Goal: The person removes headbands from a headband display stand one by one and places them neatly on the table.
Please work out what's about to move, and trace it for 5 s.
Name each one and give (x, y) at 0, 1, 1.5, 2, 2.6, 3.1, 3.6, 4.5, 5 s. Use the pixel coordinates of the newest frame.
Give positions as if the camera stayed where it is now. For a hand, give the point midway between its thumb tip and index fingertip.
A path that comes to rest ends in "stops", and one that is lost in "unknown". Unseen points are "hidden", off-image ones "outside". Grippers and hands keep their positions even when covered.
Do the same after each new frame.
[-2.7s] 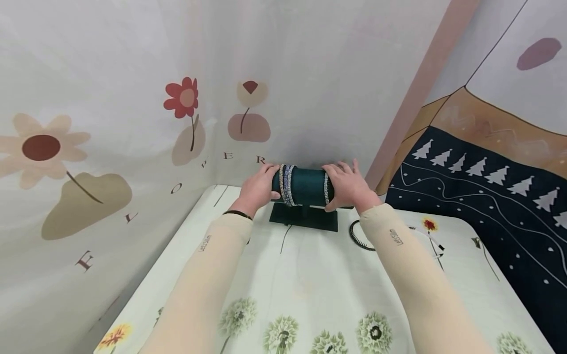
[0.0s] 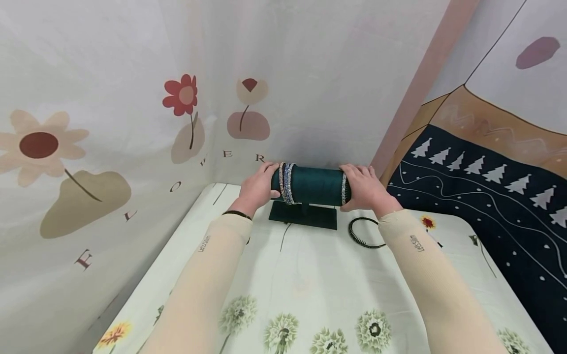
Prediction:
black headband with pale rhinestones: (344, 188) (349, 188) (352, 188) (354, 188) (356, 188) (360, 188) (368, 190) (392, 203) (427, 211)
right hand: (332, 188) (336, 188) (338, 188) (339, 188) (341, 187) (344, 188) (357, 189) (383, 204) (420, 213)

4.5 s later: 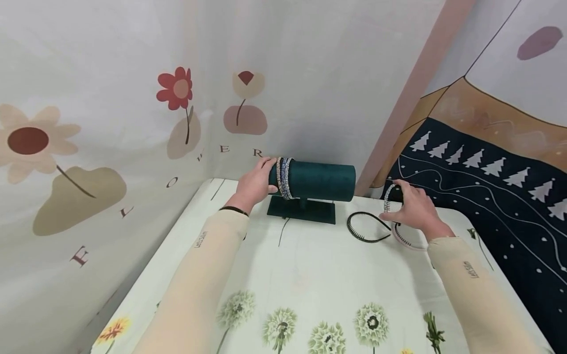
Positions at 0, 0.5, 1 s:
black headband with pale rhinestones: (391, 198) (425, 204) (455, 234)
right hand: (381, 198) (418, 207) (451, 237)

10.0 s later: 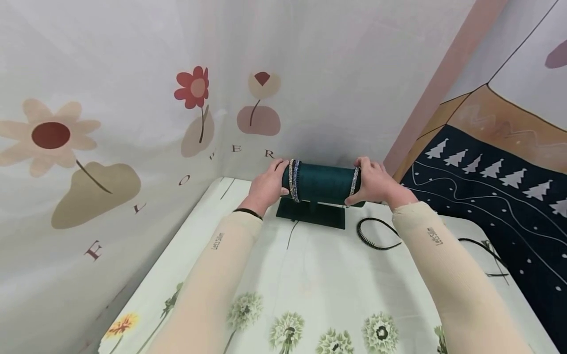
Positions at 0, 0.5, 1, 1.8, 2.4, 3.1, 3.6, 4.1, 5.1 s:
black headband with silver rhinestones: (354, 182) (353, 184) (361, 183) (368, 185) (368, 186) (441, 208) (446, 231) (410, 253) (381, 271)
right hand: (343, 183) (341, 185) (349, 183) (355, 183) (357, 184) (429, 205) (429, 229) (393, 254) (364, 273)

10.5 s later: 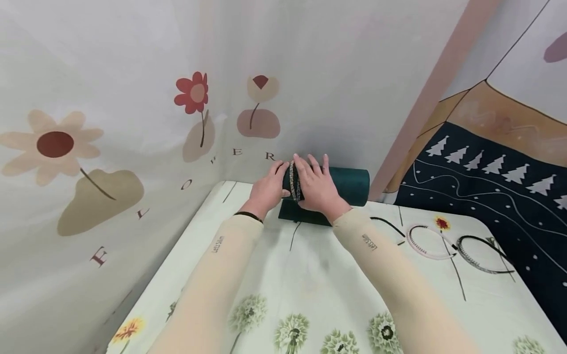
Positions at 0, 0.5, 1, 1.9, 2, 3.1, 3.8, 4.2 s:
blue rhinestone headband: (297, 182) (310, 183) (309, 183) (328, 181) (328, 182) (345, 184) (356, 186) (360, 186)
right hand: (289, 179) (298, 177) (296, 179) (312, 178) (314, 180) (331, 183) (342, 184) (345, 184)

